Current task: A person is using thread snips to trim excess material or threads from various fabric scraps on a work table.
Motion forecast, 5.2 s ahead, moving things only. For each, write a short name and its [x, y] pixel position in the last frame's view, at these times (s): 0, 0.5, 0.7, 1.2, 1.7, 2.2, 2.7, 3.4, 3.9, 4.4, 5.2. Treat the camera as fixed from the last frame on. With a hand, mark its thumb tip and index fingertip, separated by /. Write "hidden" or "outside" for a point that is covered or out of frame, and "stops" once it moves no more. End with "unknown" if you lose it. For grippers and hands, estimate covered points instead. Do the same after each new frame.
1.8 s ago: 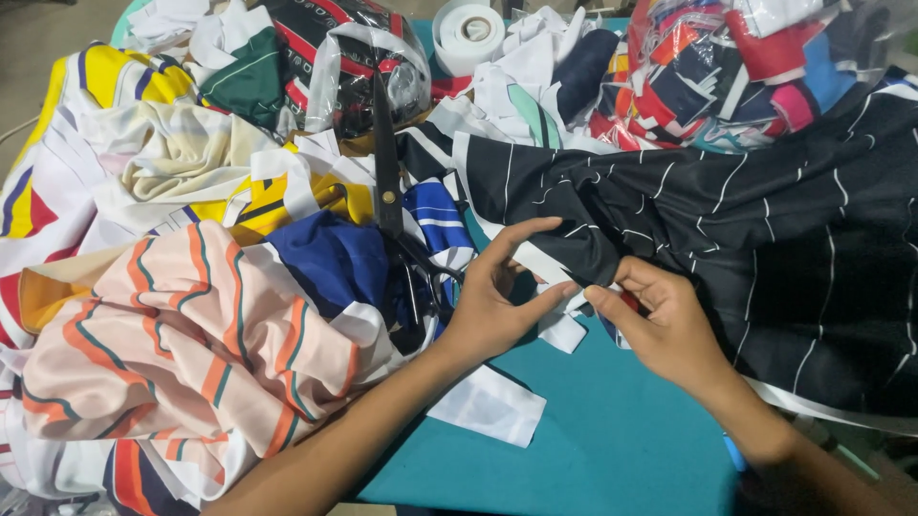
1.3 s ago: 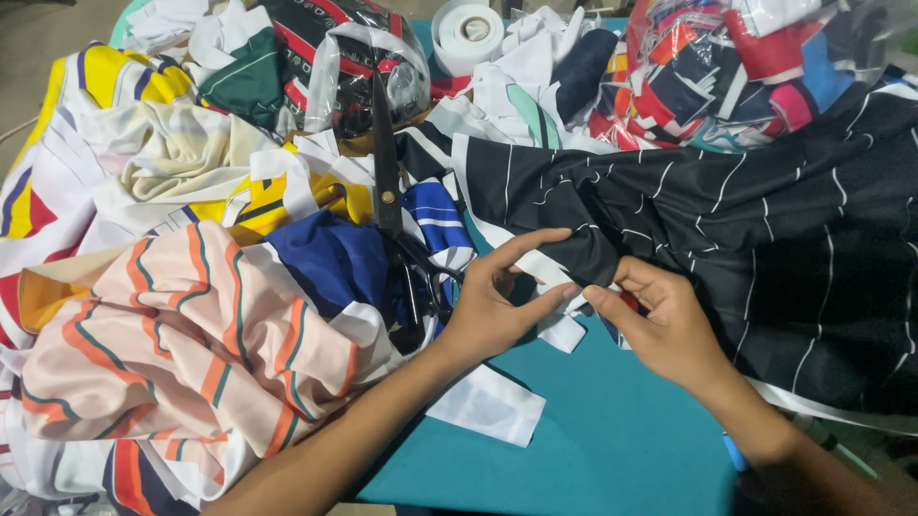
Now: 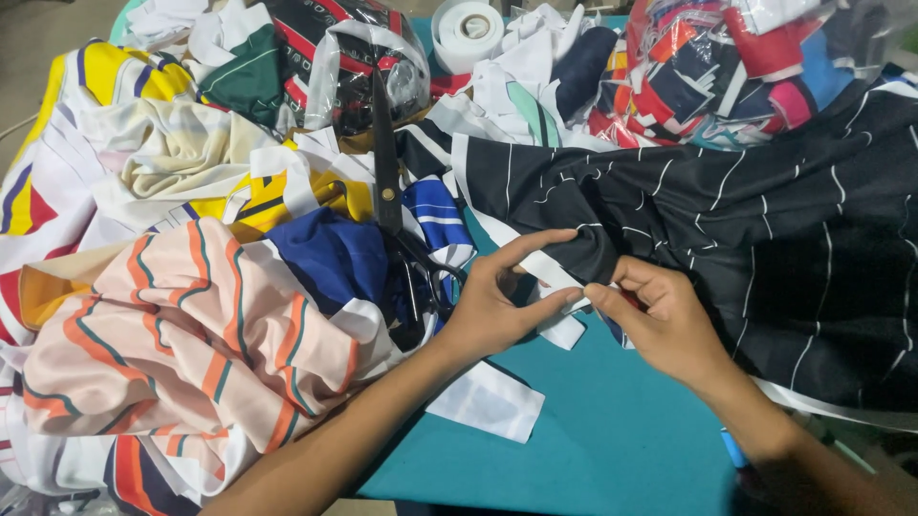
thread snips with fabric-wrapped handle: [620, 305] [621, 305] [619, 304] [620, 306] [618, 301] [596, 312] [619, 288] [643, 280] [616, 294] [616, 287] [659, 266]
left hand: [579, 293]/[578, 228] [580, 297]/[578, 232] [580, 299]/[579, 235] [582, 301]/[583, 235] [548, 260]/[555, 220] [526, 245]/[548, 211] [553, 267]/[568, 207] [565, 279]/[567, 230] [578, 286]/[568, 242] [549, 259]/[558, 240] [567, 270]/[564, 238]
right hand: [598, 292]/[590, 305] [596, 291]/[592, 306] [593, 290]/[587, 302] [591, 289]/[584, 302] [601, 293]/[597, 299] [582, 317]/[568, 309] [580, 291]/[589, 297] [616, 287]/[618, 294] [578, 310]/[589, 308] [578, 295]/[583, 296] [604, 274]/[625, 278]

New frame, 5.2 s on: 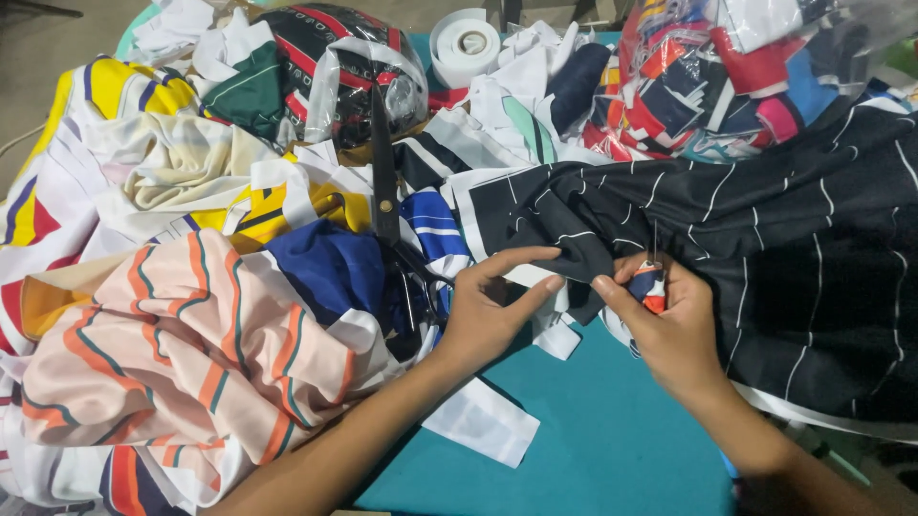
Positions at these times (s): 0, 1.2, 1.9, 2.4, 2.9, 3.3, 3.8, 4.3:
thread snips with fabric-wrapped handle: [651, 277] [605, 304] [611, 312] stops
left hand: [560, 281]/[557, 249] [568, 299]/[565, 248] [569, 305]/[569, 250] [572, 307]/[574, 253] [576, 312]/[578, 252] [577, 315]/[578, 253] [581, 317]/[585, 260] [582, 308]/[589, 248]
right hand: [598, 285]/[619, 289] [596, 311]/[588, 313] [593, 303]/[575, 298] [586, 302]/[569, 298] [596, 304]/[578, 296] [592, 305]/[573, 293] [593, 307]/[574, 286] [591, 306]/[574, 285]

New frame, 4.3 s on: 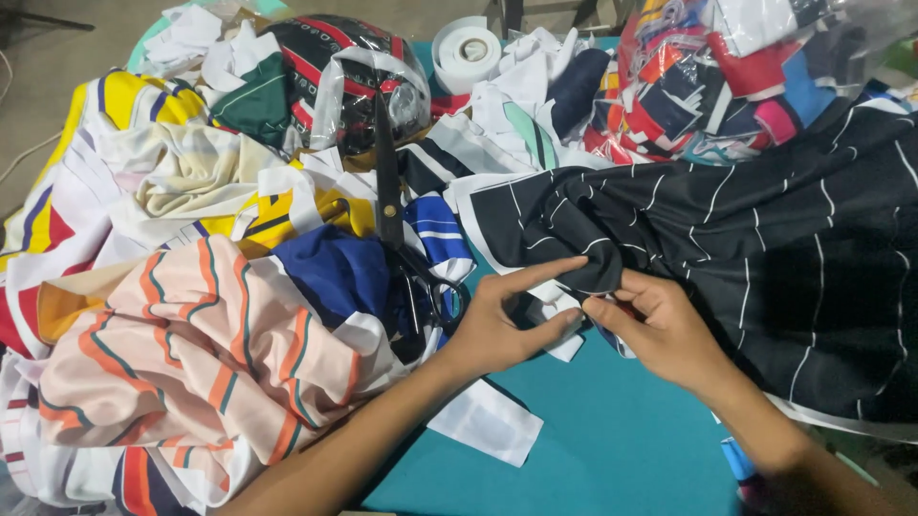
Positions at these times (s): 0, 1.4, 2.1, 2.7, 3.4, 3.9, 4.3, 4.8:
thread snips with fabric-wrapped handle: [612, 315] [615, 334] stops
left hand: [582, 308]/[589, 249] [574, 321]/[592, 259] [567, 323]/[582, 260] [570, 325]/[587, 260] stops
right hand: [592, 306]/[575, 285] [587, 300]/[608, 337] [588, 296]/[615, 342] [588, 297]/[612, 341] [588, 295]/[607, 338] stops

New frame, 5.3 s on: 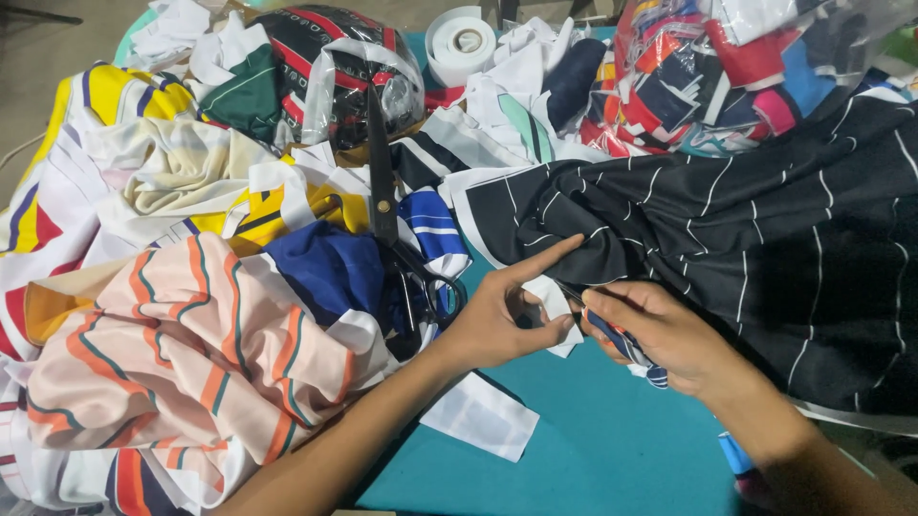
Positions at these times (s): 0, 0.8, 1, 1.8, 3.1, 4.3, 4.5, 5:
thread snips with fabric-wrapped handle: [607, 328] [604, 329] [605, 329] [606, 329] [640, 275] [655, 303] [623, 292] [670, 281]
left hand: [564, 329]/[577, 248] [563, 329]/[578, 250] [559, 321]/[573, 244] [542, 291]/[557, 224] [517, 275]/[538, 227] [516, 246]/[517, 213] [512, 250]/[494, 220] [500, 238]/[482, 186]
right hand: [584, 293]/[588, 323] [582, 294]/[590, 328] [580, 293]/[595, 333] [586, 290]/[579, 321] [603, 267]/[597, 268] [639, 269]/[627, 269] [604, 288]/[586, 258] [648, 244]/[648, 229]

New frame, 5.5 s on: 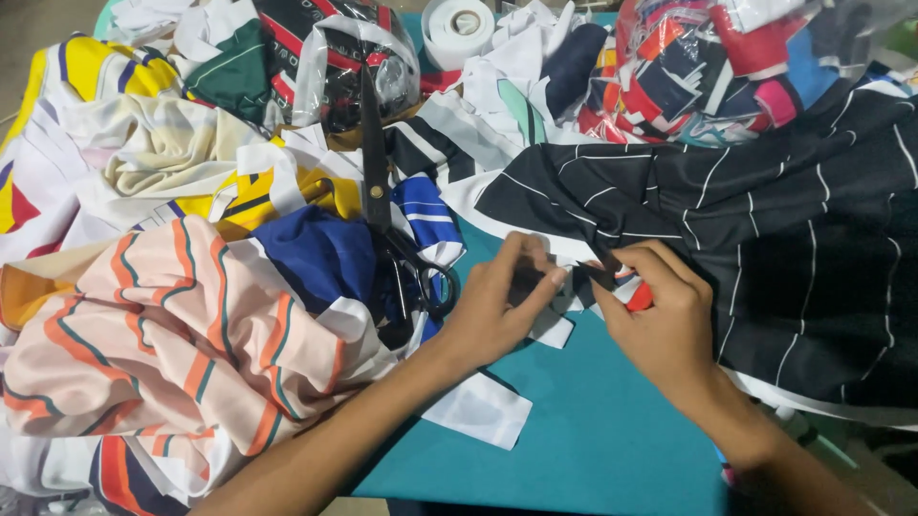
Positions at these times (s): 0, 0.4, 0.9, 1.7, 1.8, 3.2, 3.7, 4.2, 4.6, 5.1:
thread snips with fabric-wrapped handle: [625, 281] [612, 287] [629, 280] [610, 299] [609, 300] [594, 315] [597, 315] stops
left hand: [564, 276]/[549, 265] [551, 267]/[545, 238] [579, 285]/[558, 288] [564, 279]/[568, 257] [569, 277]/[570, 251] [563, 291]/[550, 217] [565, 292]/[547, 216] [566, 291]/[548, 214] [568, 293]/[550, 215] [573, 298]/[560, 219]
right hand: [602, 264]/[601, 267] [584, 278]/[582, 258] [597, 260]/[600, 269] [581, 280]/[587, 283] [582, 278]/[588, 282] [579, 289]/[569, 286] stops

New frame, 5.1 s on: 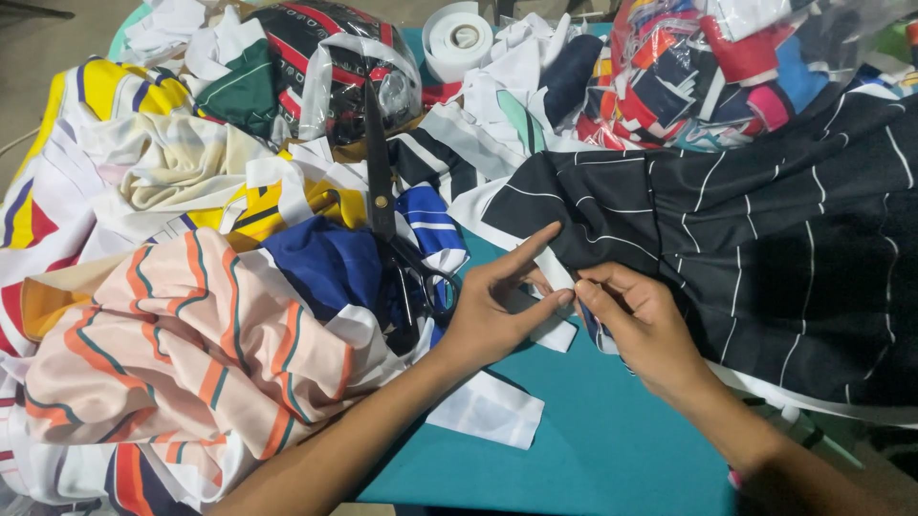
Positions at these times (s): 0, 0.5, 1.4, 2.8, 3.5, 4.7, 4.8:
left hand: [571, 298]/[557, 222] [574, 302]/[559, 222] [573, 304]/[557, 223] [573, 311]/[561, 226] [577, 316]/[570, 230] [578, 323]/[570, 227] [579, 327]/[571, 228]

